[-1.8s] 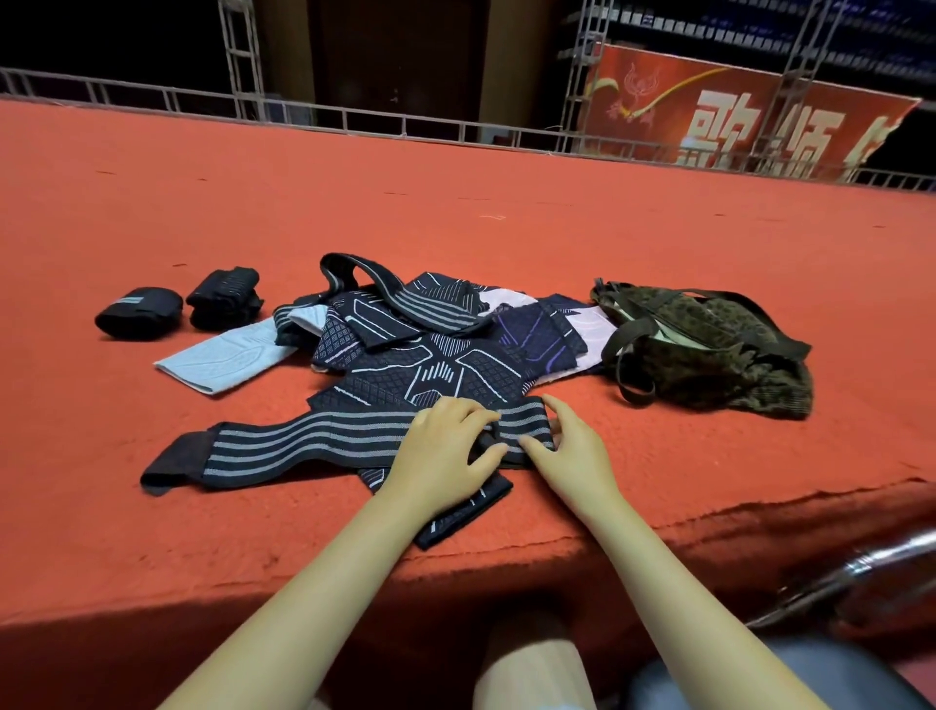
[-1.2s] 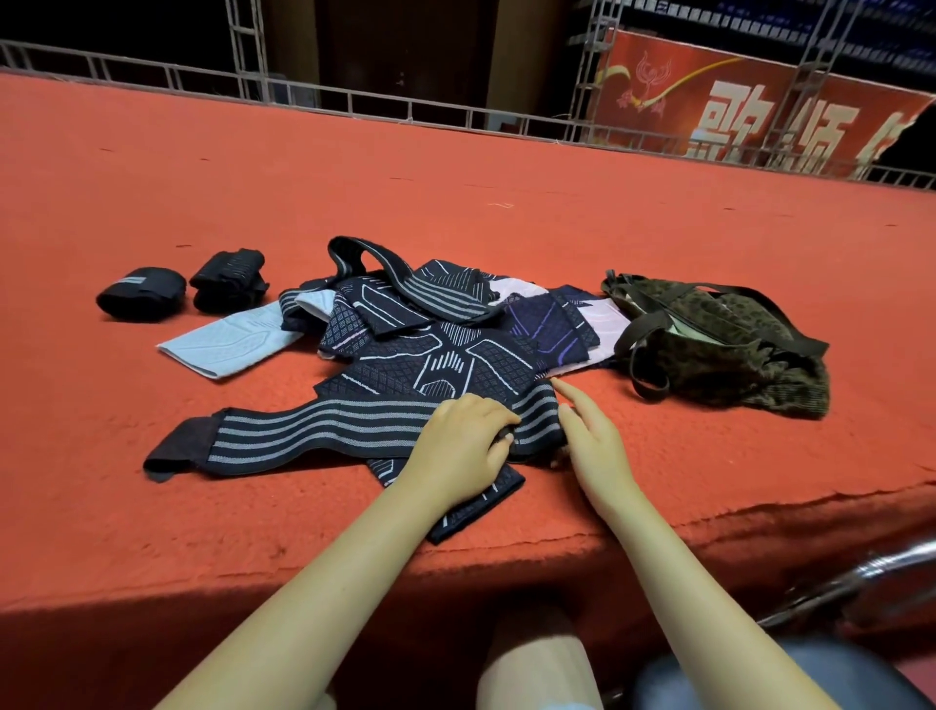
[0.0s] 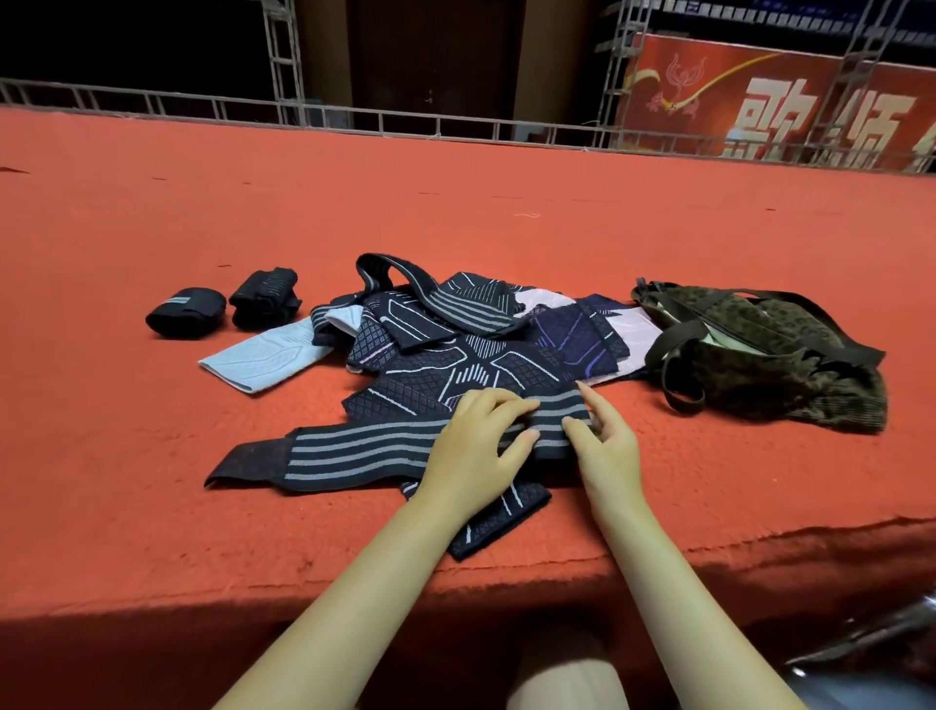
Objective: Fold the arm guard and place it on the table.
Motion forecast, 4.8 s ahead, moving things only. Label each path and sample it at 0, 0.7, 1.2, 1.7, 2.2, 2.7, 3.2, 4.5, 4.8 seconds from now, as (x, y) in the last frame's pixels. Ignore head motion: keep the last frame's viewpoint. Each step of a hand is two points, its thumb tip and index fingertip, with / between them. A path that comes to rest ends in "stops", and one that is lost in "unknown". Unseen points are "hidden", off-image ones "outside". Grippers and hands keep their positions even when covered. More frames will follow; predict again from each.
black wrap with grey stripes: (417, 444) (402, 452) (386, 452) (497, 427) (500, 432) (474, 432) (516, 423) (424, 444) (423, 447)
left hand: (535, 428)/(535, 402) (487, 399)/(492, 379) (473, 408)/(463, 388) (508, 428)/(494, 383) (485, 409)/(485, 380) (455, 410)/(454, 397) (509, 433)/(497, 385) (362, 432)/(375, 412) (370, 422)/(366, 390)
right hand: (566, 423)/(573, 382) (520, 436)/(512, 405) (498, 434)/(505, 404) (545, 423)/(547, 384) (524, 419)/(511, 394) (484, 439)/(493, 402) (532, 429)/(539, 388) (426, 459)/(430, 417) (427, 458)/(435, 417)

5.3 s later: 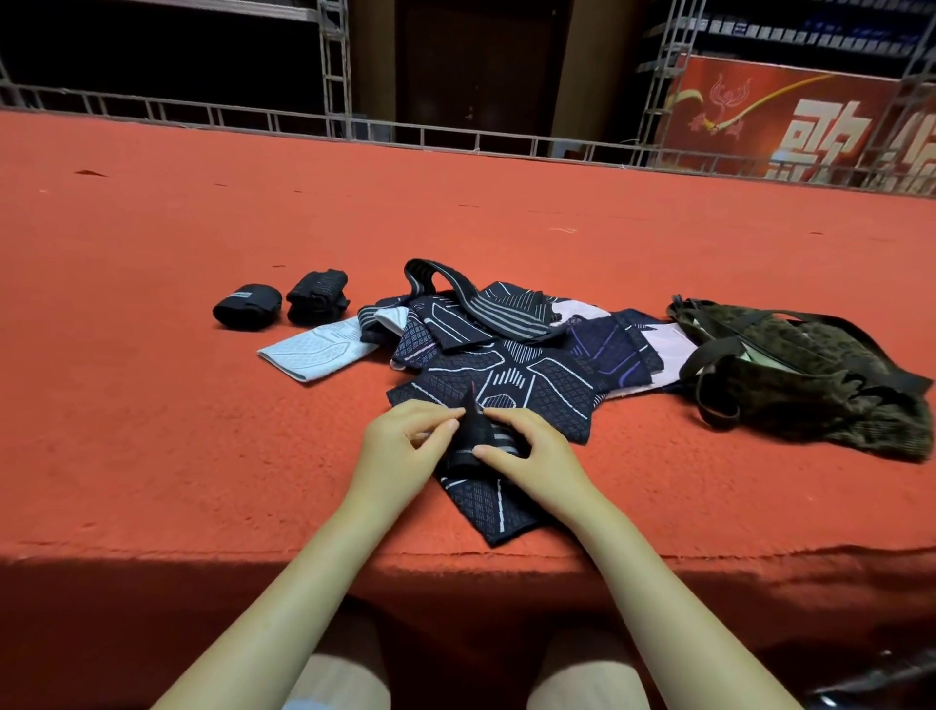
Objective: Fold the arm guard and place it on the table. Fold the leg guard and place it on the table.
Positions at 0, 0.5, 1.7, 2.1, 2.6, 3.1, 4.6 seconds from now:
black wrap with grey stripes: (472, 439) (487, 444) (473, 436) (425, 388) (239, 287) (252, 282) (262, 273)
left hand: (449, 422)/(463, 411) (470, 436)/(481, 422) (452, 421)/(452, 389) (413, 387)/(411, 360) (219, 290)/(213, 272) (220, 273)/(220, 263) (440, 345)/(443, 333)
right hand: (474, 449)/(481, 411) (507, 442)/(489, 411) (467, 435)/(496, 414) (435, 383)/(438, 347) (309, 367)/(323, 347) (314, 365)/(322, 353) (537, 336)/(537, 324)

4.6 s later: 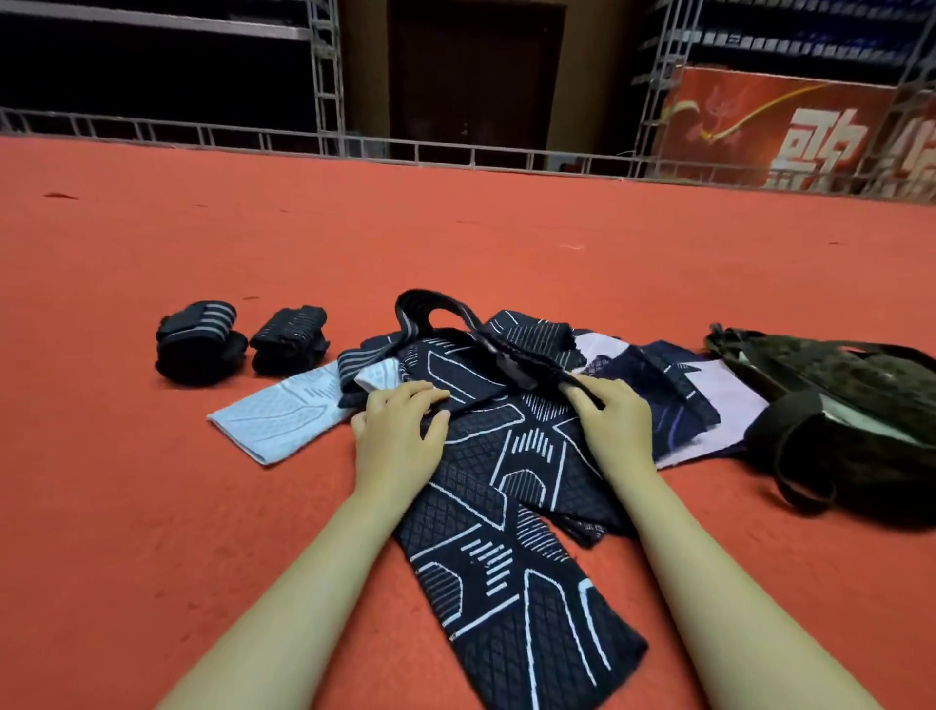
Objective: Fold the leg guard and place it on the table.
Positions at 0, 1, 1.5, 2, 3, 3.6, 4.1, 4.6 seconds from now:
black wrap with grey stripes: (468, 322) (423, 354) (409, 359) stops
purple patterned knit sleeve: (651, 403) (632, 398) (634, 396) (638, 396) (627, 408) (625, 407) (627, 405) (628, 400)
left hand: (443, 405)/(446, 388) (470, 418)/(470, 403) (447, 399)/(452, 410) (448, 403)/(453, 396) (475, 382)/(492, 378) (495, 404)/(505, 388) (477, 406)/(500, 392) (470, 406)/(493, 395)
right hand: (566, 388)/(564, 373) (538, 407)/(544, 403) (543, 417)/(540, 398) (556, 394)/(560, 394) (518, 410)/(510, 403) (518, 422)/(510, 397) (526, 416)/(512, 402) (558, 399)/(547, 401)

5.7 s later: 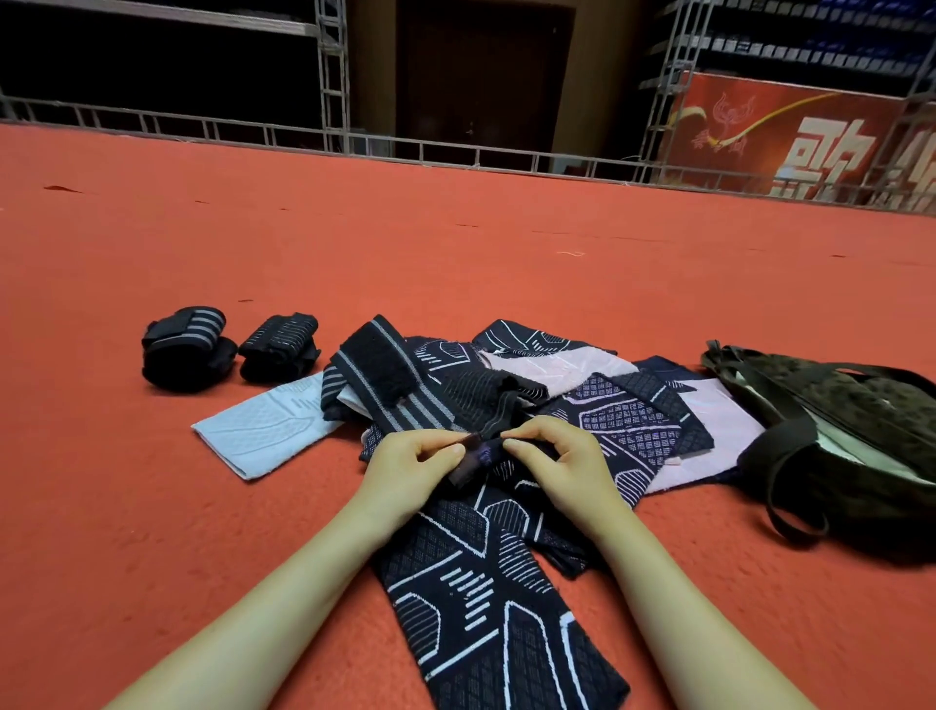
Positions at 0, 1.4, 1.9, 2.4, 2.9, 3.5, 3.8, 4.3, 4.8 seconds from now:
black wrap with grey stripes: (388, 375) (387, 375) (389, 382) (414, 379) (400, 369) (390, 373) (382, 372) (380, 365) (383, 383)
dark ribbed wrist guard: (483, 392) (483, 392) (483, 392) (483, 392) (468, 454) (472, 453) (524, 430) (447, 488) (456, 466)
purple patterned knit sleeve: (607, 427) (612, 431) (620, 429) (659, 420) (647, 408) stops
black sleeve with white line pattern: (538, 515) (538, 515) (538, 515) (580, 471) (622, 471) stops
left hand: (456, 448)/(477, 435) (457, 448)/(467, 425) (480, 449)/(499, 430) (456, 459)/(471, 429) (394, 419)/(426, 387) (428, 425)/(430, 420) (354, 389)/(353, 375) (388, 401)/(391, 379) (337, 389)/(342, 372)
right hand: (507, 444)/(500, 441) (486, 455)/(484, 439) (518, 417)/(511, 414) (592, 375)/(594, 345) (466, 448)/(460, 412) (487, 430)/(471, 416) (535, 418)/(523, 396) (433, 440)/(425, 401) (496, 448)/(464, 433)

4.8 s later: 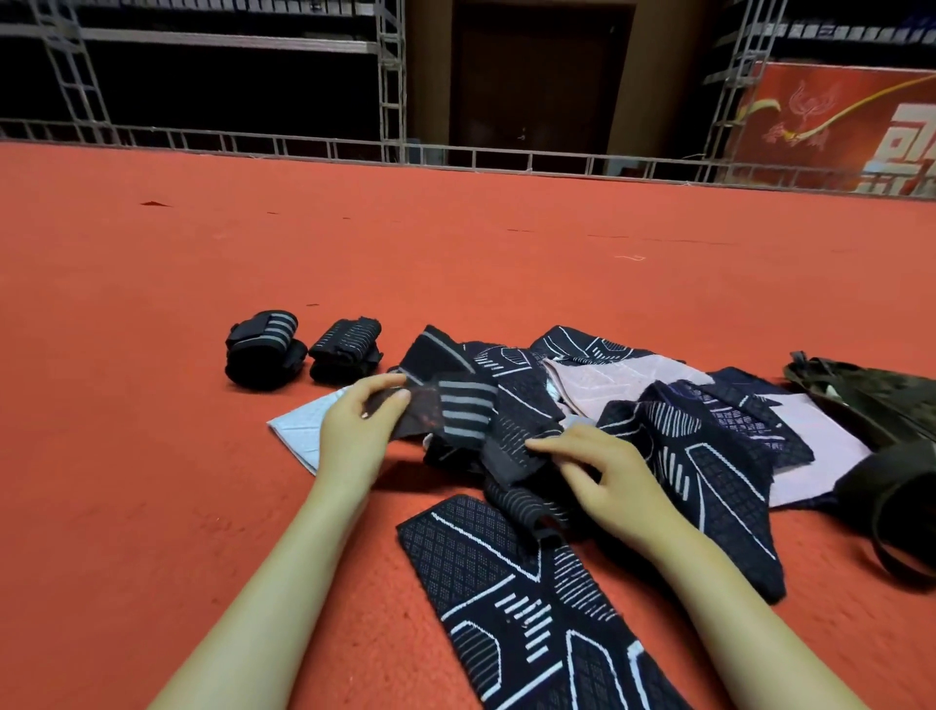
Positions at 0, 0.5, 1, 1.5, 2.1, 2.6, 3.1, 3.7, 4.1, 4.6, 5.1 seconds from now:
black wrap with grey stripes: (446, 388) (448, 387) (448, 389) (410, 371) (349, 14) (531, 278) (609, 550) (579, 610) (539, 607) (525, 611) (513, 599)
dark ribbed wrist guard: (524, 476) (513, 478) (527, 471) (542, 477) (579, 502) stops
left hand: (402, 392)/(408, 376) (455, 419)/(438, 386) (424, 409)/(433, 367) (413, 378)/(427, 327) outside outside (340, 429)/(386, 411) (391, 546)/(399, 500) outside/(758, 645) (717, 631)/(719, 574) (758, 679)/(735, 646)
right hand: (560, 459)/(527, 442) (490, 459)/(492, 412) (541, 435)/(526, 406) (538, 419)/(526, 397) outside (610, 379)/(570, 322) (838, 585)/(849, 584) (792, 617)/(841, 617) (890, 670)/outside (799, 654)/(804, 617) (787, 652)/(790, 606)

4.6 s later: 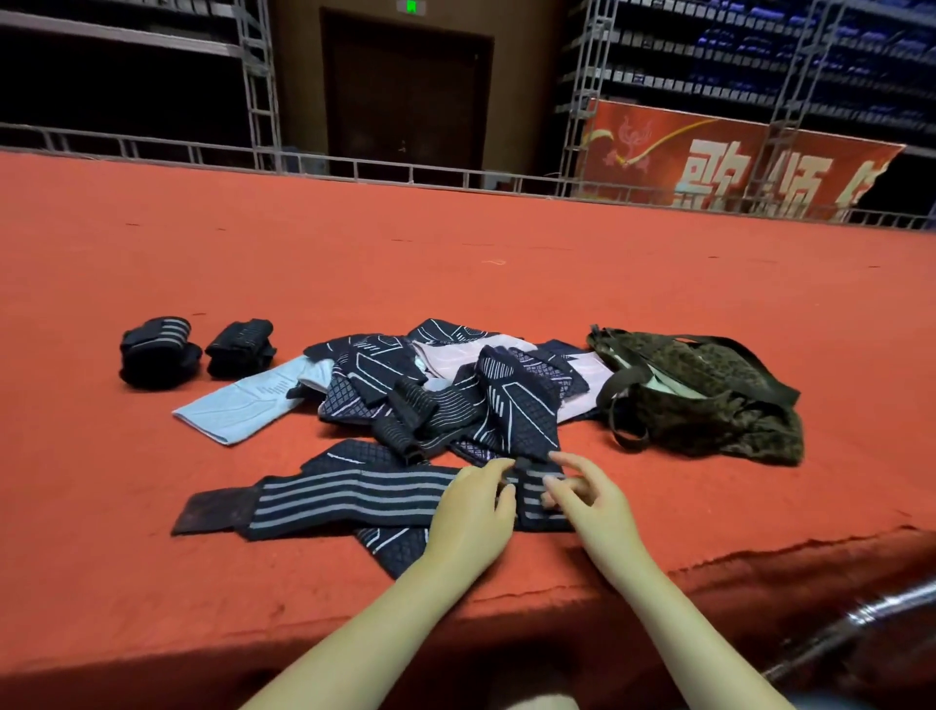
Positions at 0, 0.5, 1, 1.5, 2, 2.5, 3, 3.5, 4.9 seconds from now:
black wrap with grey stripes: (395, 498) (389, 499) (388, 498) (376, 495) (355, 496) (370, 496) (355, 500) (416, 490) (400, 491)
left hand: (509, 484)/(513, 454) (527, 501)/(522, 493) (518, 502)/(522, 474) (485, 461)/(475, 438) (454, 472)/(447, 438) (475, 496)/(471, 467) (418, 450)/(438, 432) (414, 467)/(402, 448) (380, 485)/(383, 471)
right hand: (549, 484)/(546, 461) (552, 493)/(556, 469) (543, 484)/(537, 470) (497, 505)/(501, 465) (476, 482)/(484, 462) (504, 481)/(507, 454) (455, 500)/(441, 489) (433, 486)/(446, 456) (410, 480)/(419, 450)

